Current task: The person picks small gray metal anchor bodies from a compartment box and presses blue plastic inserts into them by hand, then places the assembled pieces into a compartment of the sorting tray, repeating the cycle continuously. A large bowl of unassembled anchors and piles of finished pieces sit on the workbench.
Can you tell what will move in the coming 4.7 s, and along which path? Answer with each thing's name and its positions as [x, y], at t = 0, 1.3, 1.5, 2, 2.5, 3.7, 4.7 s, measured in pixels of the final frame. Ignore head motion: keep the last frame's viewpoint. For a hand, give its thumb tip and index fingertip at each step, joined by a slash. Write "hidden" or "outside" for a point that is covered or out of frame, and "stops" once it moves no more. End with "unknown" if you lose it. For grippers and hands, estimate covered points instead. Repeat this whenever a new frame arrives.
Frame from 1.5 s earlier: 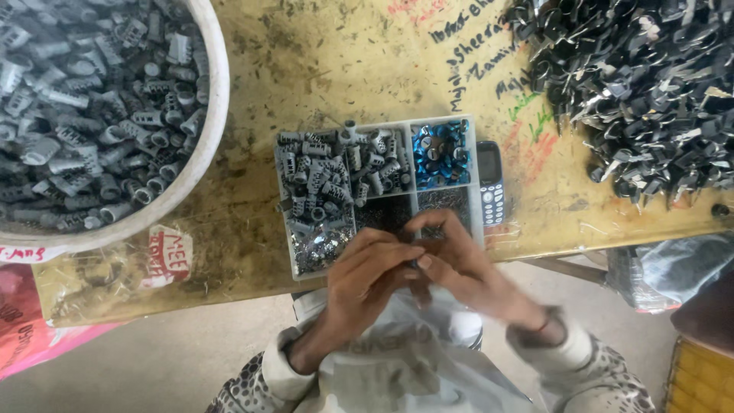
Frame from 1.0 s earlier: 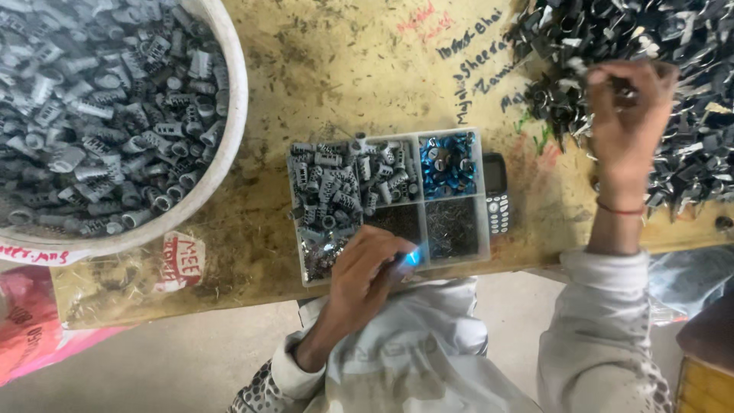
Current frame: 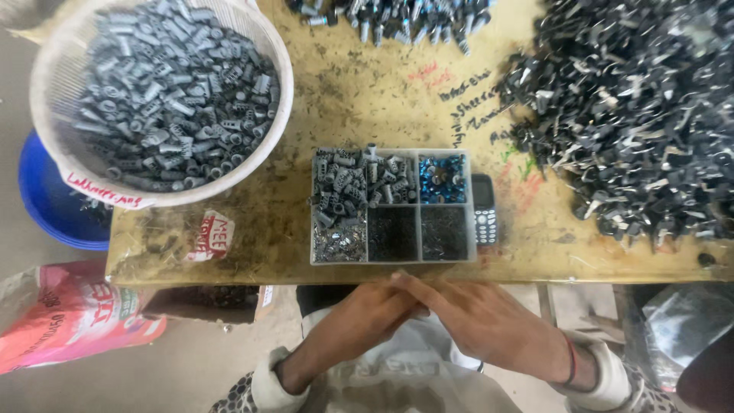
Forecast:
black-headed key: hidden [583, 203] [597, 223] [514, 211] stops
left hand: [416, 315]/[425, 297] [353, 247]/[345, 247] [355, 254]/[346, 252] [345, 255]/[334, 253] [360, 259]/[357, 245] [402, 267]/[402, 260] [410, 282]/[411, 274]
right hand: [447, 316]/[408, 268] [597, 196]/[598, 196] [612, 198]/[620, 201] [578, 197]/[569, 191] [402, 251]/[404, 244] [418, 260]/[422, 248] [478, 254]/[478, 241]

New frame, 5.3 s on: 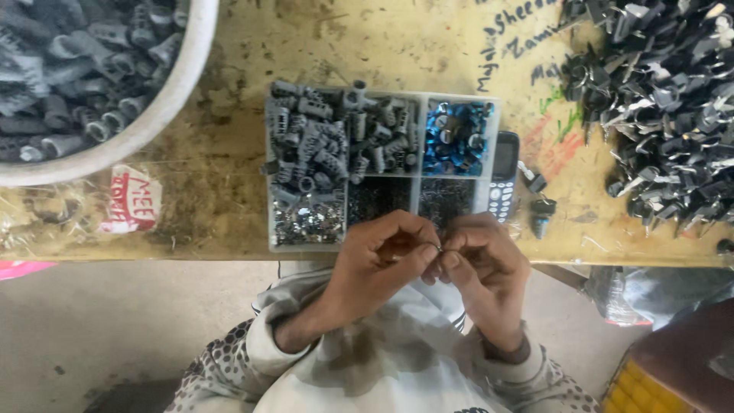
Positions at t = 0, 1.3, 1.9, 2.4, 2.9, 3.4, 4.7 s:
gray slotted metal cylinder: hidden hidden [405, 229] [407, 243] [397, 245] [393, 240] [405, 237]
left hand: [427, 252]/[432, 246] [390, 257]/[390, 251] [389, 255]/[392, 249] [390, 249]/[387, 247] [388, 253]/[382, 251] [392, 247]/[387, 237] [392, 254]/[399, 242]
right hand: [451, 256]/[450, 249] [403, 152]/[402, 132] [421, 249]/[409, 216] [408, 244]/[408, 222] [425, 249]/[401, 236] [406, 246]/[403, 227] [428, 253]/[422, 222]

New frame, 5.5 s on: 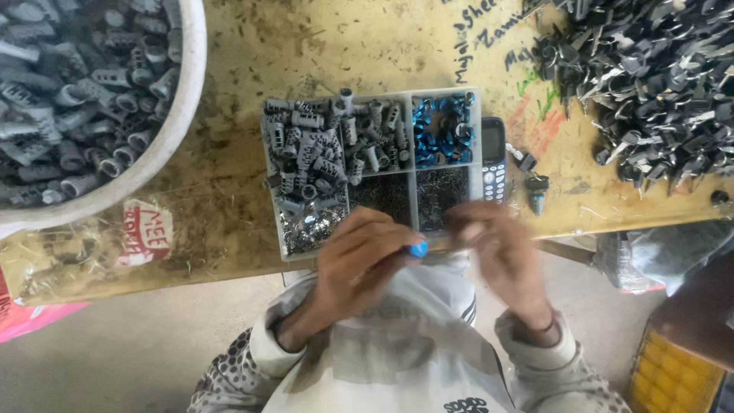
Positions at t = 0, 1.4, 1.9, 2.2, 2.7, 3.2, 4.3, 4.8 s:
gray metal cylinder with blue cap: [537, 201] [536, 200] [580, 178] hidden hidden hidden hidden hidden
black-headed key: [537, 184] [532, 187] [588, 173] hidden hidden hidden hidden hidden
black-headed key: [523, 159] [523, 159] [591, 164] hidden hidden hidden hidden hidden
gray slotted metal cylinder: [409, 249] [393, 238] [387, 236] [404, 236] hidden hidden hidden hidden
shiny blue cap: [419, 248] [404, 239] [397, 235] [411, 236] hidden hidden hidden hidden
left hand: [417, 257]/[415, 237] [404, 248]/[403, 224] [391, 245]/[394, 223] [402, 247]/[405, 226] [412, 269]/[414, 250] [328, 233]/[329, 218] [361, 241]/[362, 226] [380, 235]/[387, 219]
right hand: [475, 222]/[454, 209] [539, 194]/[555, 176] [597, 166]/[599, 165] [461, 228]/[457, 206] [444, 273]/[422, 230] [397, 230]/[388, 210] [385, 228]/[388, 214] [407, 236]/[401, 227]

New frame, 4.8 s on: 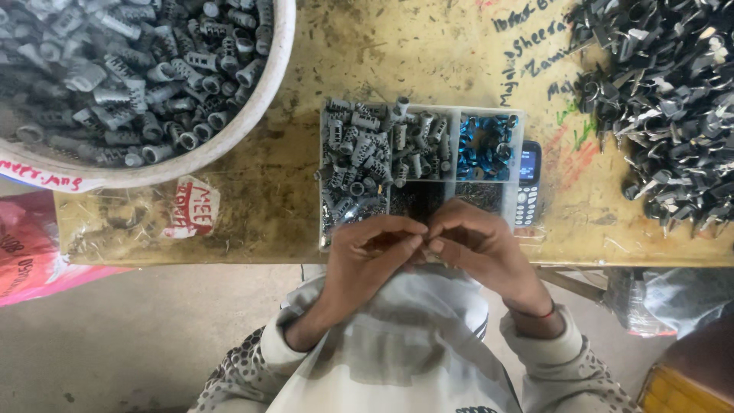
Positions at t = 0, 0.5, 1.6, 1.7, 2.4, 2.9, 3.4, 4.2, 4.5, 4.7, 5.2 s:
gray slotted metal cylinder: hidden hidden hidden hidden [357, 189] [357, 189] [357, 189] [359, 190] [402, 256] [413, 263] [411, 260]
left hand: [411, 242]/[420, 228] [411, 253]/[409, 237] [419, 256]/[422, 248] [419, 249]/[425, 244] [418, 255]/[422, 250] [416, 257]/[416, 251] [407, 291]/[403, 285] [407, 306]/[408, 301] [397, 286]/[397, 280] [402, 272]/[397, 271] [402, 272]/[397, 270]
right hand: [437, 247]/[433, 237] [439, 252]/[447, 237] [483, 236]/[485, 226] [445, 254]/[451, 244] [436, 262]/[438, 255] [435, 260]/[437, 251] [420, 294]/[414, 280] [375, 214]/[380, 200] [414, 262]/[395, 246] [430, 261]/[406, 244] [424, 260]/[415, 244]

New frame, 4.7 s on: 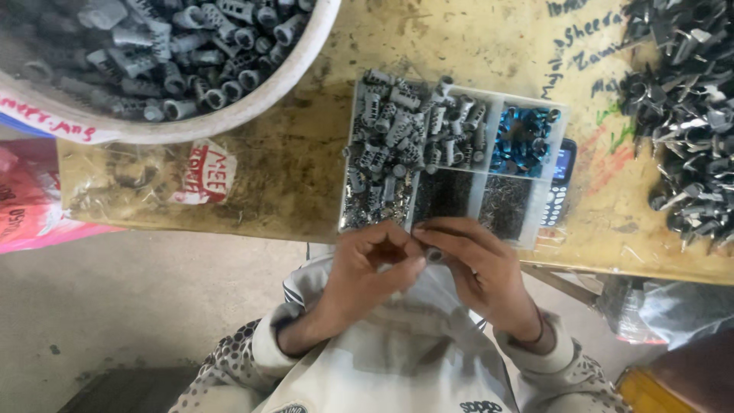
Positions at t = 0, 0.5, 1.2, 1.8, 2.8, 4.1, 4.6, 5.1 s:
gray slotted metal cylinder: [435, 255] [434, 251] [436, 253] [446, 251] [456, 248] [445, 238] [459, 244] [551, 200]
shiny blue cap: hidden hidden hidden [536, 146] [473, 223] [454, 238] [467, 246] [556, 197]
black-headed key: hidden hidden hidden hidden hidden [606, 128] [495, 244] [561, 209]
left hand: [419, 262]/[415, 260] [419, 262]/[414, 259] [421, 258]/[412, 257] [432, 269]/[435, 257] [437, 272]/[451, 242] [444, 245]/[453, 227] [453, 254]/[468, 232] [450, 280]/[463, 258]
right hand: [448, 254]/[426, 234] [442, 252]/[438, 235] [442, 256]/[447, 241] [529, 167]/[534, 154] [455, 261]/[457, 228] [602, 135]/[609, 125] [512, 257]/[506, 238] [478, 283]/[472, 235]

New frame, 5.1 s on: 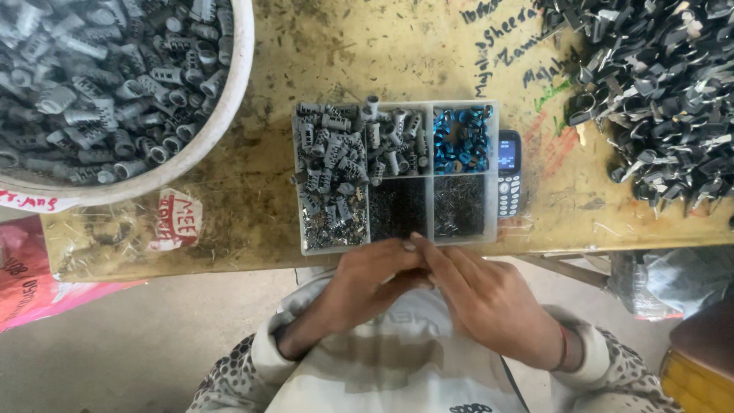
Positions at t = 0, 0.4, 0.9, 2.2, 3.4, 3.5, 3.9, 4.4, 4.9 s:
gray slotted metal cylinder: [500, 191] [564, 147] stops
shiny blue cap: [504, 187] [566, 139] stops
black-headed key: [512, 197] [557, 163] stops
left hand: [424, 283]/[431, 260] [353, 247]/[348, 222] [353, 242]/[349, 231] [381, 245]/[375, 233] [396, 233]/[398, 223] [396, 234]/[397, 224] [397, 240]/[397, 226] [398, 244]/[400, 235] [401, 248]/[402, 240]
right hand: [451, 282]/[433, 237] [556, 184]/[572, 154] [404, 229]/[408, 216] [424, 215]/[420, 222] [414, 239]/[411, 228] [412, 237]/[409, 226] [418, 240]/[417, 227] [478, 223]/[477, 215] [459, 228]/[457, 222]

